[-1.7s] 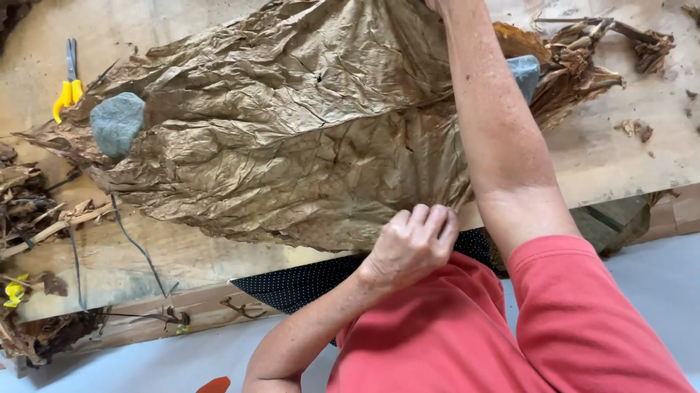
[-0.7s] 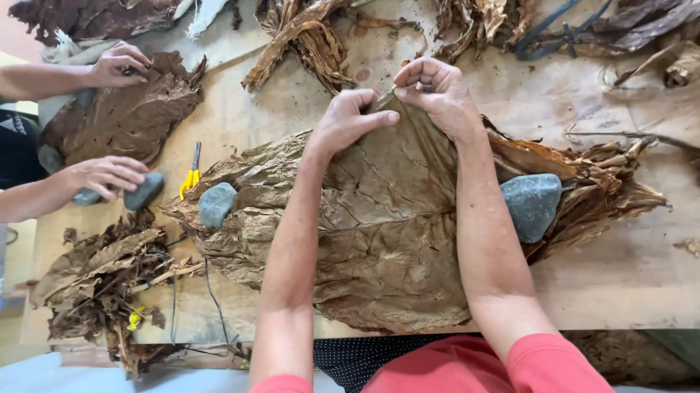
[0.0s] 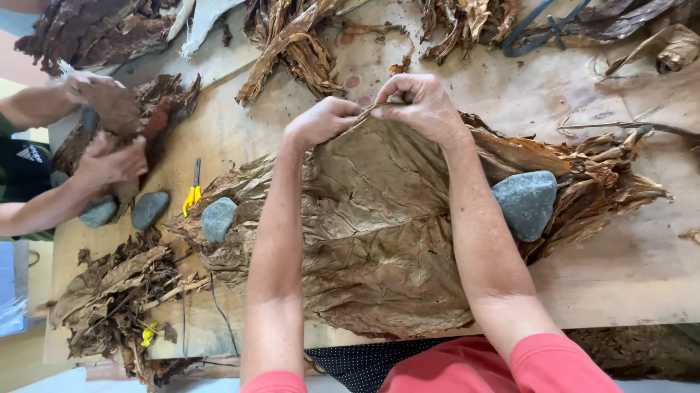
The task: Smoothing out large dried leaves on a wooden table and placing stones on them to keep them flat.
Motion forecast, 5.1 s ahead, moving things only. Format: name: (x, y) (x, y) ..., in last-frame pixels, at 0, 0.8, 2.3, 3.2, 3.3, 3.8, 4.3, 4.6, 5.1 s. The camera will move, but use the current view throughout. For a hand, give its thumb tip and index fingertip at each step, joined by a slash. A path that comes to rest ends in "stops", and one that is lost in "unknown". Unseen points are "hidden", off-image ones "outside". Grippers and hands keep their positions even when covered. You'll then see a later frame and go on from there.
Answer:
smooth oval grey-green stone: hidden (360, 91) (367, 184) (370, 178) (368, 180) (368, 180) (368, 180) (373, 175) (361, 146)
left hand: (363, 119)/(364, 128) (379, 98)/(355, 96) (360, 132)/(339, 129) (381, 198)/(370, 161) (348, 168)/(338, 145) (348, 145)/(335, 145) (345, 133)/(325, 130) (387, 185)/(370, 158) (374, 160)/(364, 122)
right hand: (369, 117)/(373, 104) (365, 115)/(377, 109) (380, 130)/(400, 117) (395, 109)/(411, 113) (380, 125)/(399, 123) (383, 121)/(386, 112) (388, 113)/(396, 107) (388, 111)/(396, 109) (396, 116)/(399, 112)

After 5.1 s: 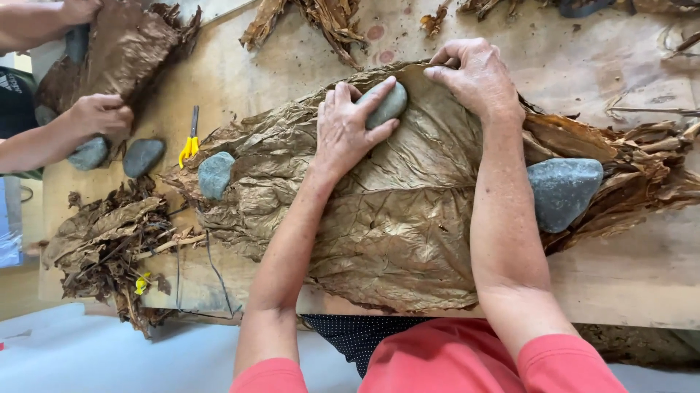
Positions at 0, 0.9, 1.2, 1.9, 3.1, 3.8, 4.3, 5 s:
large dried tan leaf: (359, 194) (368, 200) (369, 198) (355, 205) (355, 196) (354, 196) (348, 202) (340, 200)
smooth oval grey-green stone: (381, 106) (416, 135) (408, 100) (324, 182) (317, 169) (317, 169) (319, 171) (302, 149)
left hand: (395, 122)/(389, 78) (429, 163)/(440, 122) (421, 121)/(423, 72) (331, 201)/(332, 160) (337, 100)/(314, 94) (313, 146)/(300, 140) (332, 194)/(299, 154) (310, 172)/(277, 137)
right hand: (426, 73)/(430, 69) (430, 64)/(433, 65) (432, 62)/(436, 62) (427, 69)/(436, 67) (419, 72)/(434, 70) (420, 64)/(437, 59) (298, 140)/(289, 129) (289, 121)/(289, 113)

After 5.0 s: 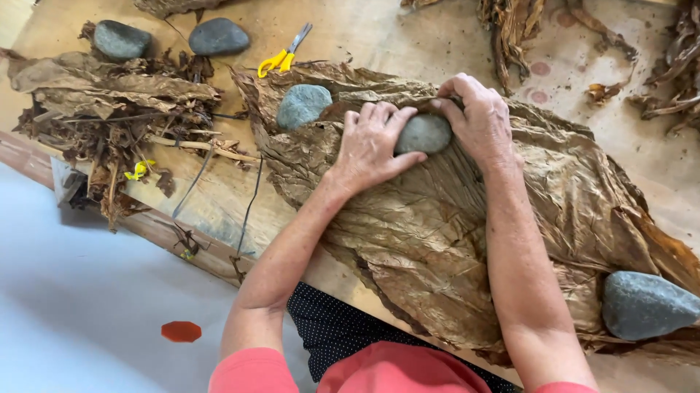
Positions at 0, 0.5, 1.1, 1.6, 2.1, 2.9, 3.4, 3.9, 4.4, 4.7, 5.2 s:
large dried tan leaf: (432, 202) (433, 203) (429, 213) (439, 215) (435, 209) (446, 201) (433, 196) (423, 198) (425, 205) (428, 199) (423, 198)
smooth oval grey-green stone: (419, 133) (408, 118) (377, 77) (421, 161) stops
small rough blue-green stone: (303, 107) (303, 107) (303, 107) (303, 107) (303, 107) (303, 107) (303, 107) (303, 107) (303, 107) (321, 101) (321, 100)
left hand: (421, 160)/(413, 110) (409, 142)/(410, 92) (388, 104)/(378, 59) (434, 114)/(439, 92) (451, 92)/(423, 86) (474, 130)/(492, 108) (471, 133)/(485, 110) (346, 103)/(336, 93) (354, 102)/(340, 95) (343, 129)/(313, 121) (322, 107)/(310, 98)
right hand: (433, 101)/(439, 95) (443, 100)/(444, 85) (449, 96)/(450, 80) (454, 90)/(457, 77) (459, 102)/(481, 91) (493, 110)/(513, 108) (576, 135)/(595, 143) (520, 107)/(526, 100) (366, 106)/(386, 97) (376, 93)/(393, 88) (360, 94)/(377, 87)

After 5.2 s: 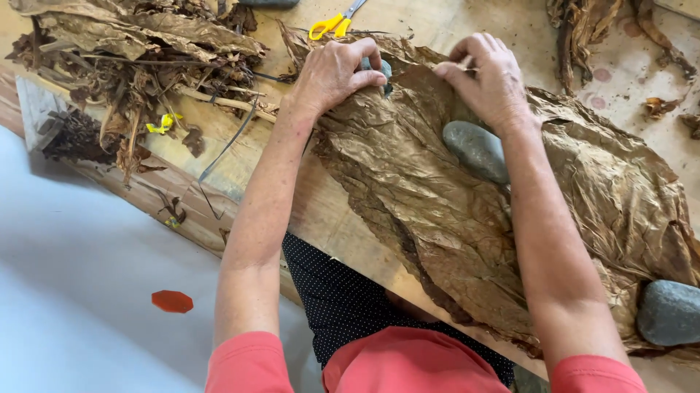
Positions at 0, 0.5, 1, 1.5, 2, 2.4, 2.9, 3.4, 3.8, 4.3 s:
large dried tan leaf: (481, 191) (464, 207) (494, 205) (490, 204) (504, 209) (504, 205) (487, 195) (502, 193) (518, 205) (527, 196)
small rough blue-green stone: (374, 73) hidden hidden hidden hidden hidden (376, 56) stops
left hand: (386, 80)/(375, 67) (332, 54)/(331, 29) (333, 71)/(340, 74) (312, 85)/(318, 86) (303, 62)/(319, 75) (303, 68)/(303, 77) (305, 60)/(302, 72) (412, 156)/(422, 112) (412, 244)/(443, 182) (401, 221)/(447, 217)
right hand: (433, 70)/(450, 66) (375, 85)/(381, 66) (356, 59)/(369, 66) (375, 41)/(382, 65) (326, 44)/(349, 57) (328, 43)/(359, 53) (437, 299)/(460, 268) (465, 290)/(473, 286) (477, 296)/(474, 289) (512, 285)/(511, 269)

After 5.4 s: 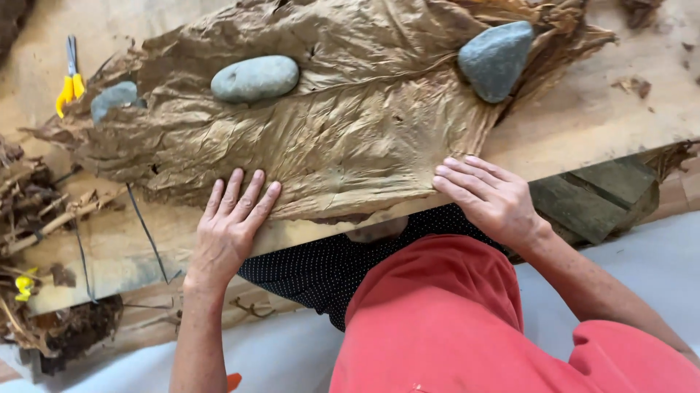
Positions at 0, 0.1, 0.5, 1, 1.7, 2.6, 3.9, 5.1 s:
large dried tan leaf: (306, 104) (299, 101) (292, 106) (283, 105) (285, 103) (275, 118) stops
left hand: (255, 208)/(279, 184) (255, 208)/(277, 185) (255, 209)/(273, 188) (369, 205)/(377, 181) (362, 224)/(382, 203) (292, 185)/(292, 160) (225, 190)/(224, 162) (289, 218)/(256, 188)
right hand: (451, 186)/(432, 179) (448, 188)/(431, 181) (422, 181)/(434, 159) (398, 191)/(396, 181) (469, 179)/(457, 166) (380, 194)/(354, 185) (352, 211)/(304, 212) (337, 206)/(310, 196)

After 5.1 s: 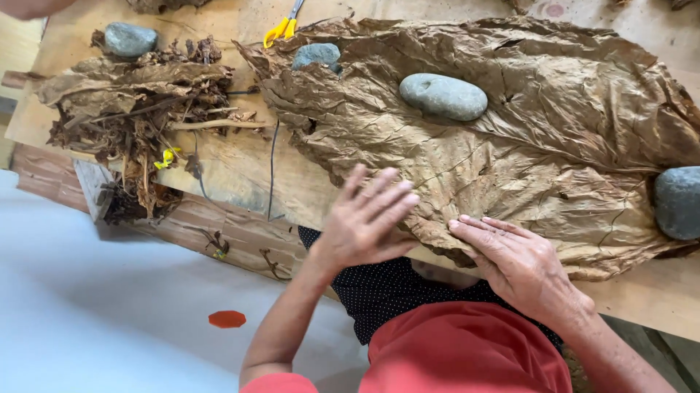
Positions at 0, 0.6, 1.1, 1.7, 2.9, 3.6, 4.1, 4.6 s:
large dried tan leaf: (465, 142) (463, 141) (458, 148) (457, 146) (454, 144) (451, 155) (444, 143) (449, 149)
left hand: (414, 232)/(410, 193) (334, 201)/(354, 185) (406, 205)/(412, 217) (354, 172)/(352, 173) (284, 101)/(284, 102) (273, 89)/(266, 86) (267, 87)/(264, 82) (261, 69)/(268, 87)
right hand: (472, 249)/(455, 227) (460, 264)/(438, 238) (459, 269)/(435, 245) (461, 270)/(436, 247) (455, 276)/(432, 250) (369, 133)/(360, 112) (265, 60)/(280, 69) (260, 68)/(275, 64)

